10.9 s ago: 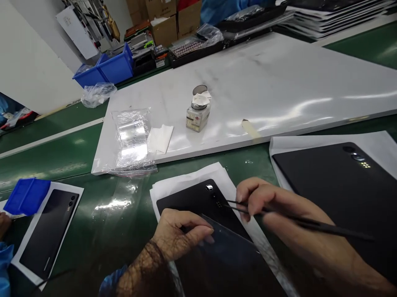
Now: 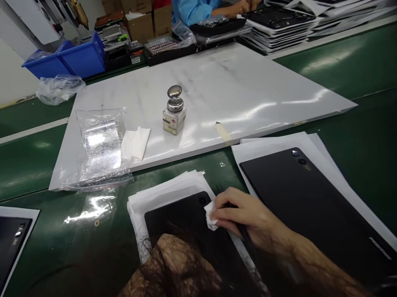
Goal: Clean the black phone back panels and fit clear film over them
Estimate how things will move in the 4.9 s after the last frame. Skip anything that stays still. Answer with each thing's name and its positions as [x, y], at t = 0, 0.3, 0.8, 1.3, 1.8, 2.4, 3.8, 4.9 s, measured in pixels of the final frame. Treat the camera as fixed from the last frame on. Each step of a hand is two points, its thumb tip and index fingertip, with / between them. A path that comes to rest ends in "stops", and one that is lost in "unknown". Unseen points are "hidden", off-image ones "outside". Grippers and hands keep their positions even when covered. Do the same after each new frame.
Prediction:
small crumpled white wipe: [211, 216] [217, 185] [202, 193] [174, 100] stops
black tweezers: [239, 224] [244, 203] [228, 207] [183, 105] [269, 231] [276, 242] [242, 204] [288, 250]
clear protective film: hidden hidden hidden [204, 253] [208, 259] [212, 263] [214, 259] [215, 263]
right hand: [207, 208]/[204, 218] [219, 182]/[214, 187] [205, 190]/[202, 197] [172, 94]/[171, 100] [232, 234]/[242, 234] [230, 244]/[248, 254] [217, 196]/[227, 201] [247, 248]/[270, 259]

